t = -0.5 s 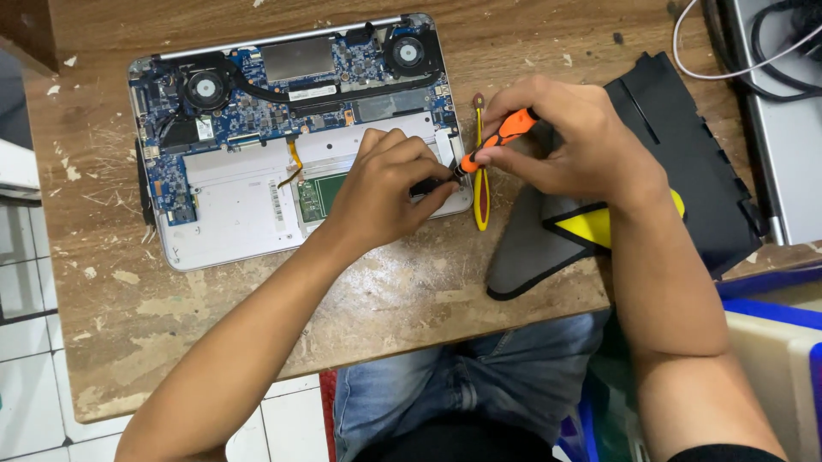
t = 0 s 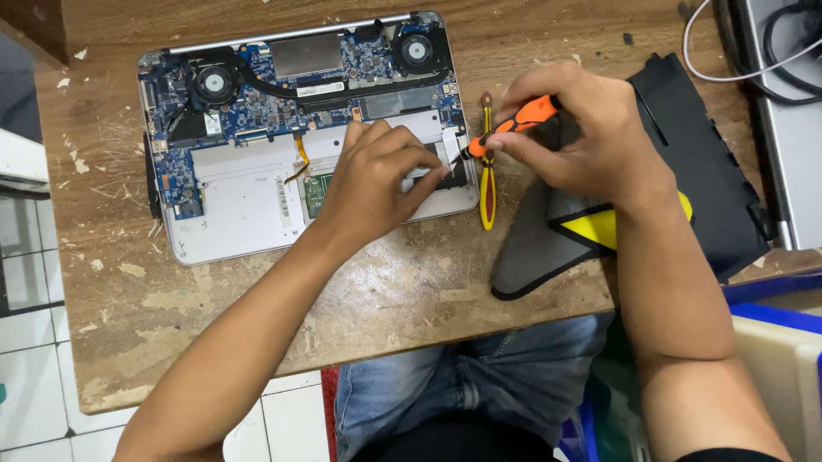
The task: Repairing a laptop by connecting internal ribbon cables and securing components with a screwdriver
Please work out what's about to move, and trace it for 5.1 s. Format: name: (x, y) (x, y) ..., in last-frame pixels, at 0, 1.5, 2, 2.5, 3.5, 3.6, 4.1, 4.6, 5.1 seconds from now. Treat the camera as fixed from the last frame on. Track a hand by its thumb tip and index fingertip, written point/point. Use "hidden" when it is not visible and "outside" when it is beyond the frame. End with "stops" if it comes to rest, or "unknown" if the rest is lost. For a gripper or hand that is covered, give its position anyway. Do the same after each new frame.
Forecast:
orange and black screwdriver: (511, 126) (467, 137) (458, 138) (458, 139) (452, 131) (453, 130) (455, 130) stops
left hand: (449, 175)/(441, 169) (347, 139)/(357, 136) (353, 138)/(353, 143) (339, 132)/(343, 132) (357, 140)/(353, 139) (357, 138)/(356, 136) (362, 132)/(359, 140) (358, 134)/(354, 138) (340, 141)/(337, 143)
right hand: (486, 140)/(512, 103) (449, 149)/(465, 101) (442, 152)/(455, 100) (439, 152)/(457, 95) (438, 140)/(464, 84) (440, 140)/(466, 84) (442, 139)/(469, 83) (442, 139)/(468, 83) (437, 145)/(467, 81)

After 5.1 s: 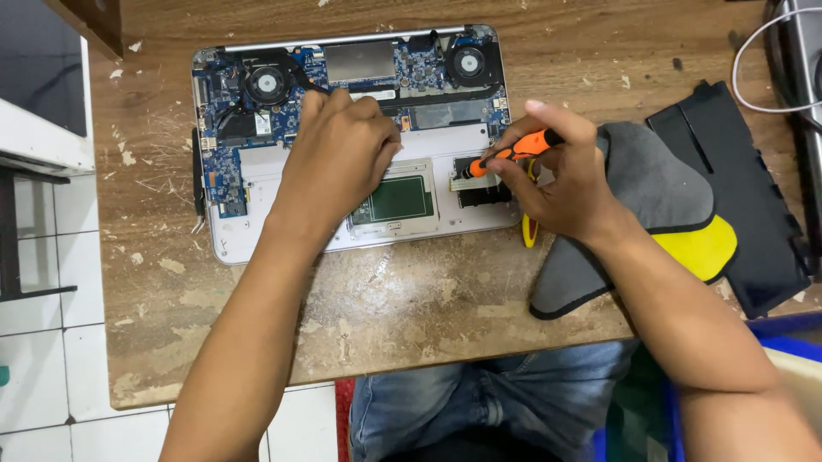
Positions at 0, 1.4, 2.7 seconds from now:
left hand: (389, 149)/(387, 151) (400, 152)/(409, 136) (404, 140)/(414, 104)

